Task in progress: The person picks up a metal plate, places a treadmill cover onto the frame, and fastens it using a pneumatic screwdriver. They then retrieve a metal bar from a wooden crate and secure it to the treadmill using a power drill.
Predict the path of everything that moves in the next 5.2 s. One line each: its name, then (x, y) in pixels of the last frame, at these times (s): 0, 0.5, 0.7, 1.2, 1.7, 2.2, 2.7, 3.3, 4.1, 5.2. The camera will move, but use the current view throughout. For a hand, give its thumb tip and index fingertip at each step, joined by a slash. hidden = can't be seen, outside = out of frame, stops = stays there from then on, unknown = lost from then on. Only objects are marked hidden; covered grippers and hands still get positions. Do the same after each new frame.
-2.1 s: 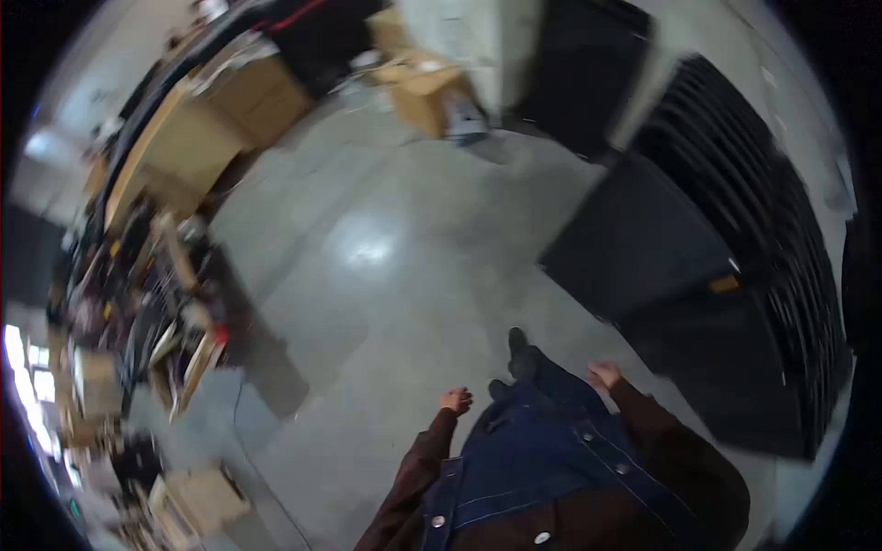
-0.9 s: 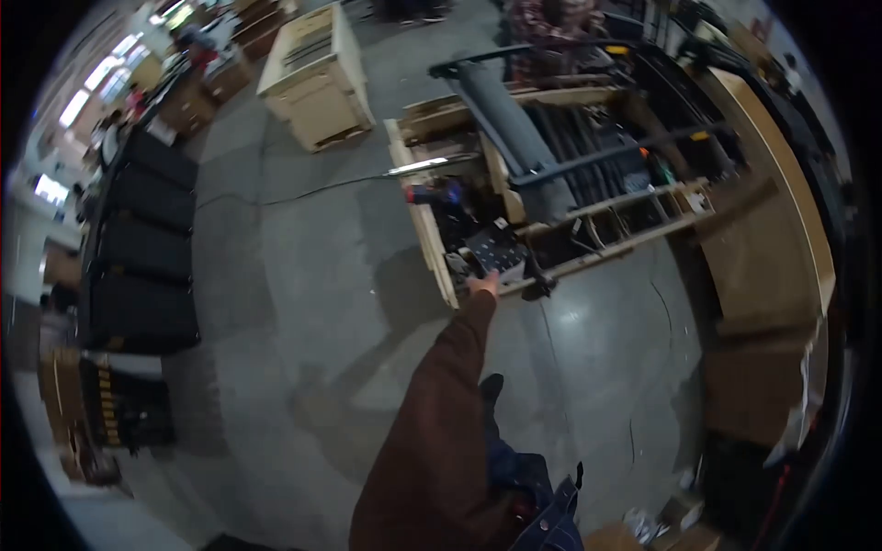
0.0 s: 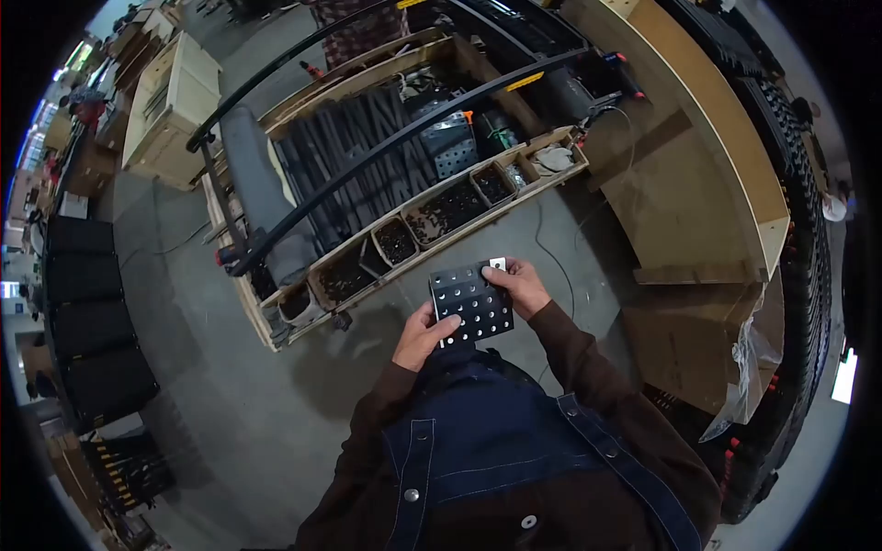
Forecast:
black perforated plate: (471, 303) (532, 195) (548, 160) (565, 121) (558, 133) (520, 134) (425, 195) (391, 212) (352, 293) (289, 305)
left hand: (458, 316)/(460, 300) (535, 184)/(536, 182) (554, 153)/(549, 150) (560, 113)/(554, 110) (549, 124)/(543, 120) (513, 124)/(509, 125) (407, 191)/(405, 187) (376, 208)/(375, 203) (334, 299)/(334, 290) (299, 307)/(289, 307)
right hand: (484, 271)/(482, 267) (550, 164)/(552, 156) (558, 132)/(559, 127) (546, 47)/(547, 49) (540, 55)/(541, 54) (512, 104)/(510, 98) (359, 136)/(366, 136) (344, 152)/(337, 143) (252, 224)/(259, 221) (383, 110)/(383, 94)

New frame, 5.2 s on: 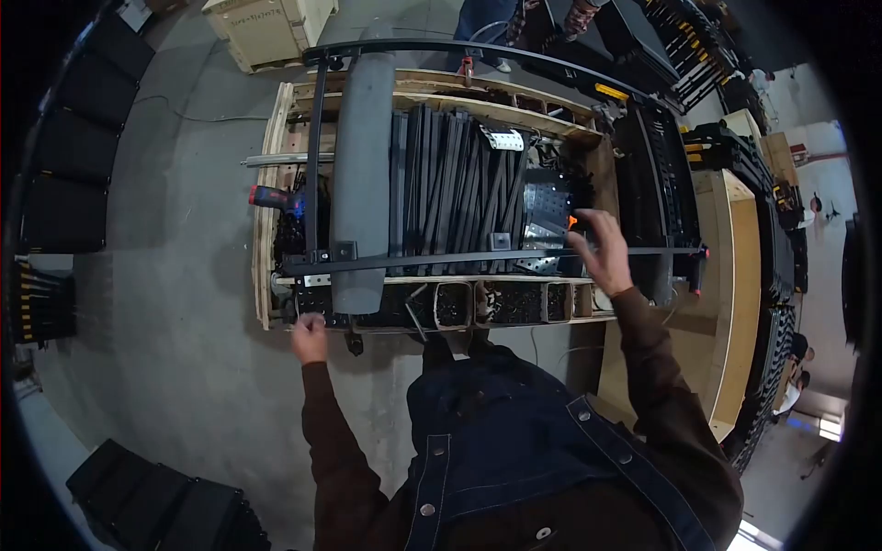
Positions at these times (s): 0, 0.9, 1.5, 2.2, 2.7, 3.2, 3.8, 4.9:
long flat black bar: hidden (515, 211) (547, 251) (613, 385) (708, 308) (668, 194) (643, 174) (601, 234)
black UREVO treadmill deck cover: hidden (665, 86) (665, 86) (665, 86) (665, 86) (584, 125) (609, 143) (599, 160)
left hand: (327, 316)/(314, 308) (403, 252)/(408, 259) (400, 251)/(401, 261) (519, 318)/(514, 317) (670, 289)/(655, 229) (582, 221)/(582, 201) (584, 244)/(572, 219) (527, 188)/(523, 192)
right hand: (569, 239)/(577, 220) (493, 243)/(502, 240) (547, 289)/(540, 279) (602, 430)/(594, 430) (687, 417)/(685, 396) (669, 247)/(663, 225) (643, 209)/(640, 190) (619, 235)/(620, 221)

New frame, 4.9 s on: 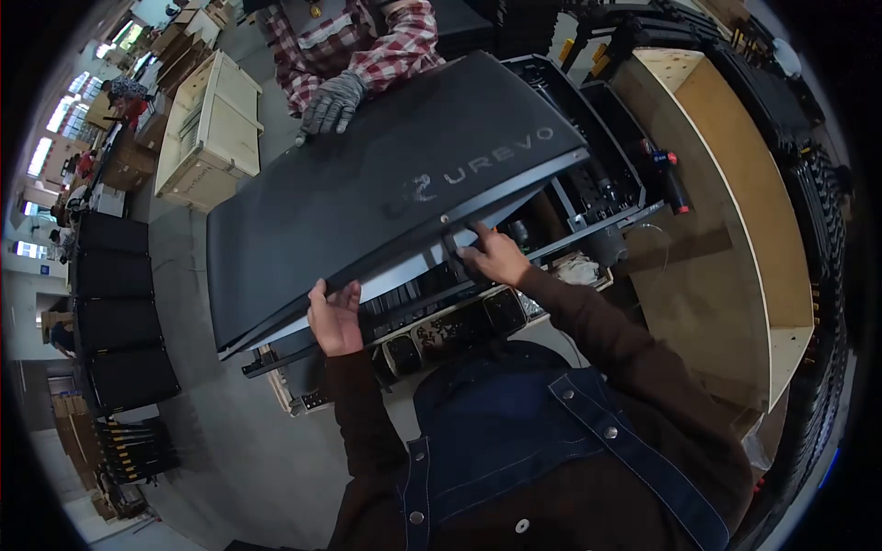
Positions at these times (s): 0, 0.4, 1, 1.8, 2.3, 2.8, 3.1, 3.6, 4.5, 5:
black UREVO treadmill deck cover: (386, 200) (388, 205) (394, 209) (401, 215) (401, 214) (404, 219) (391, 214) stops
orange pneumatic screwdriver: hidden hidden hidden hidden hidden hidden hidden hidden (627, 368) (577, 336)
left hand: (317, 281)/(327, 279) (338, 298)/(345, 296) (389, 287)/(371, 277) (251, 353)/(243, 346) (240, 362)/(233, 348) (245, 355)/(241, 353) (344, 434)/(347, 437) (436, 463)/(441, 466) (354, 362)/(352, 368) (362, 379)/(361, 377)
right hand: (468, 241)/(477, 221) (571, 180)/(568, 168) (591, 200)/(589, 187) (593, 197)/(592, 188) (605, 199)/(603, 187) (606, 209)/(615, 196) (610, 314)/(611, 315) (612, 253)/(604, 253) (649, 343)/(644, 339) (585, 314)/(575, 292)

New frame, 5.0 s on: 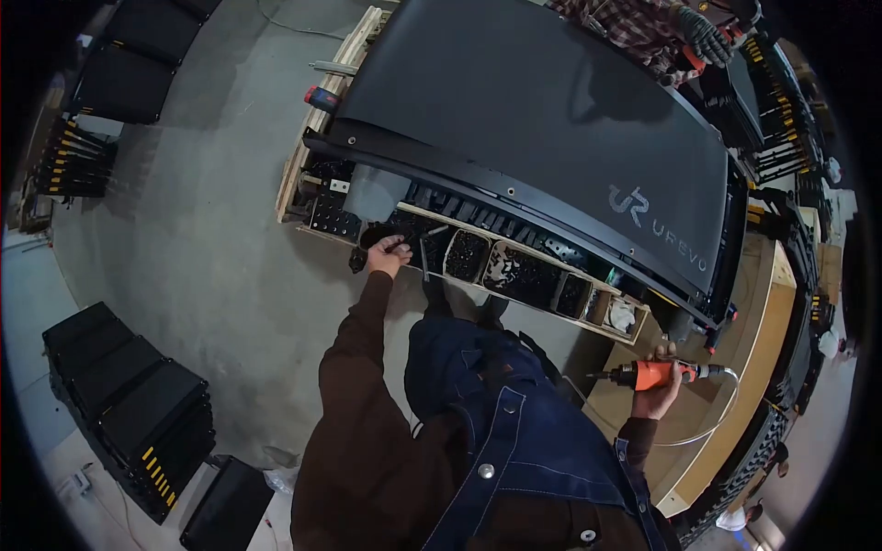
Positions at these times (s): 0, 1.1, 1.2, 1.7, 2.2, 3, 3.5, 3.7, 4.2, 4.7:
orange pneumatic screwdriver: (653, 373) (689, 330) (697, 327) (718, 305) (725, 312) (722, 285) (693, 237) (715, 239) (688, 229) (705, 258)
left hand: (406, 242)/(404, 238) (634, 315)/(632, 306) (633, 304)/(631, 300) (648, 289)/(645, 279) (654, 299)/(654, 290) (630, 250)/(643, 259) (590, 227)/(573, 223) stops
right hand: (678, 365)/(673, 343) (705, 320)/(703, 312) (712, 318)/(711, 308) (735, 292)/(731, 282) (741, 303)/(739, 290) (713, 275)/(728, 257) (671, 260)/(672, 235) (689, 247)/(692, 226) (662, 249)/(666, 230) (680, 255)/(689, 234)

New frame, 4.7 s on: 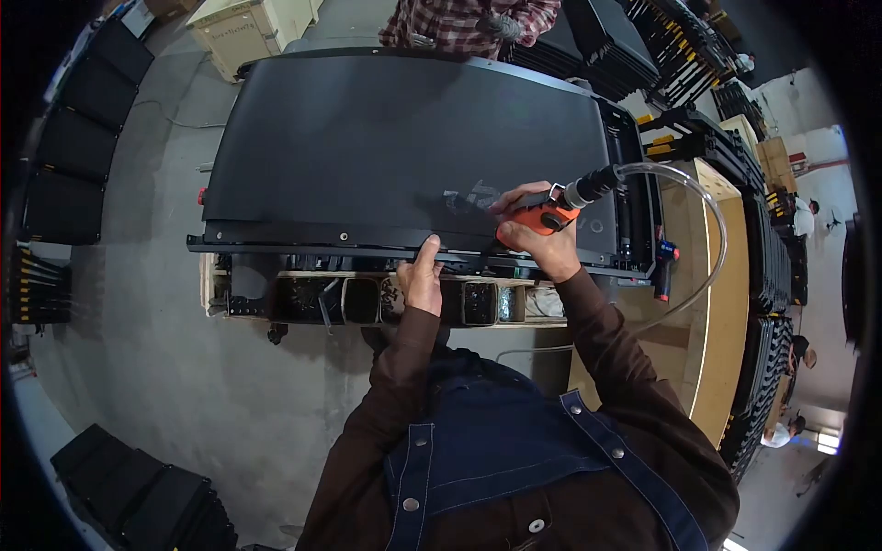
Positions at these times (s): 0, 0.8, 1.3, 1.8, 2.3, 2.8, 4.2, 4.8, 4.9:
orange pneumatic screwdriver: (540, 216) (525, 243) (525, 243) (525, 243) (525, 243) (525, 243) (554, 227) (541, 217) (541, 218)
L-shaped metal socket wrench: (324, 300) (322, 302) (309, 326) (329, 352) (394, 360) (446, 322) (479, 302) stops
left hand: (434, 239)/(421, 239) (316, 304)/(309, 303) (313, 321)/(313, 312) (328, 327)/(334, 323) (394, 332)/(395, 322) (446, 332)/(444, 311) (482, 253)/(488, 259) (476, 250)/(479, 247) (475, 255)/(479, 248)
right hand: (506, 227)/(511, 200) (411, 309)/(411, 308) (364, 321)/(361, 312) (353, 301)/(351, 301) (418, 322)/(409, 314) (461, 320)/(459, 311) (522, 231)/(539, 191) (510, 222)/(524, 190) (509, 224)/(522, 192)

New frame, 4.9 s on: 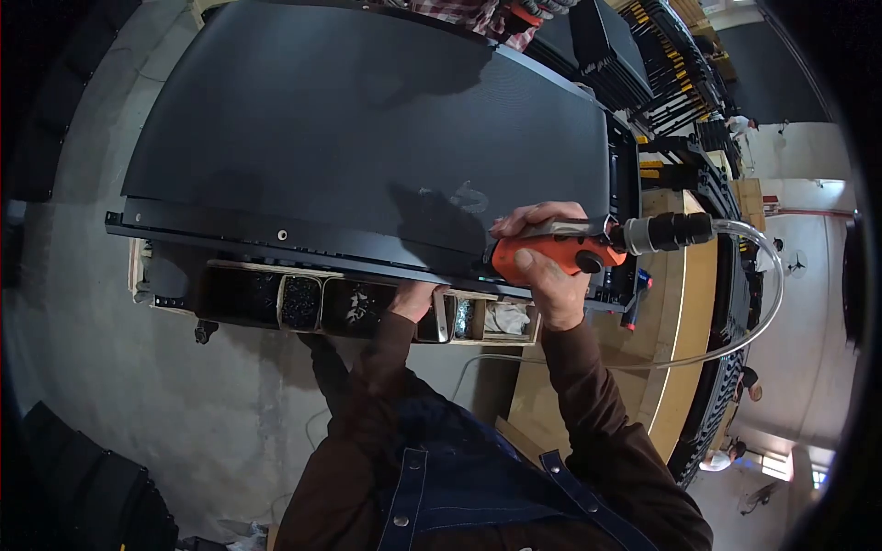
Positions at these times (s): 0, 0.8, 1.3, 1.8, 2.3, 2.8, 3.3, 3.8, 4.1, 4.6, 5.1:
orange pneumatic screwdriver: (557, 256) (547, 264) (542, 267) (540, 269) (539, 271) (527, 276) (587, 278) (560, 392) (553, 399) (543, 385) (583, 390)
L-shaped metal socket wrench: (441, 317) (444, 313) (427, 314) (456, 315) (454, 320) (260, 298) stops
left hand: (440, 267)/(445, 258) (444, 261)/(444, 254) (447, 257)/(448, 253) (446, 257)/(440, 248) (443, 270)/(449, 275) (265, 305)/(264, 308) (366, 321)/(359, 305) (374, 313)/(376, 308) (362, 309)/(369, 309) (374, 320)/(378, 318) (442, 356)/(451, 351)
right hand: (515, 260)/(537, 216) (509, 271)/(533, 234) (505, 283)/(522, 240) (496, 282)/(513, 240) (495, 282)/(516, 223) (484, 269)/(509, 229) (589, 265)/(603, 238) (554, 382)/(569, 363) (554, 388)/(567, 371) (541, 378)/(558, 356) (589, 383)/(601, 362)

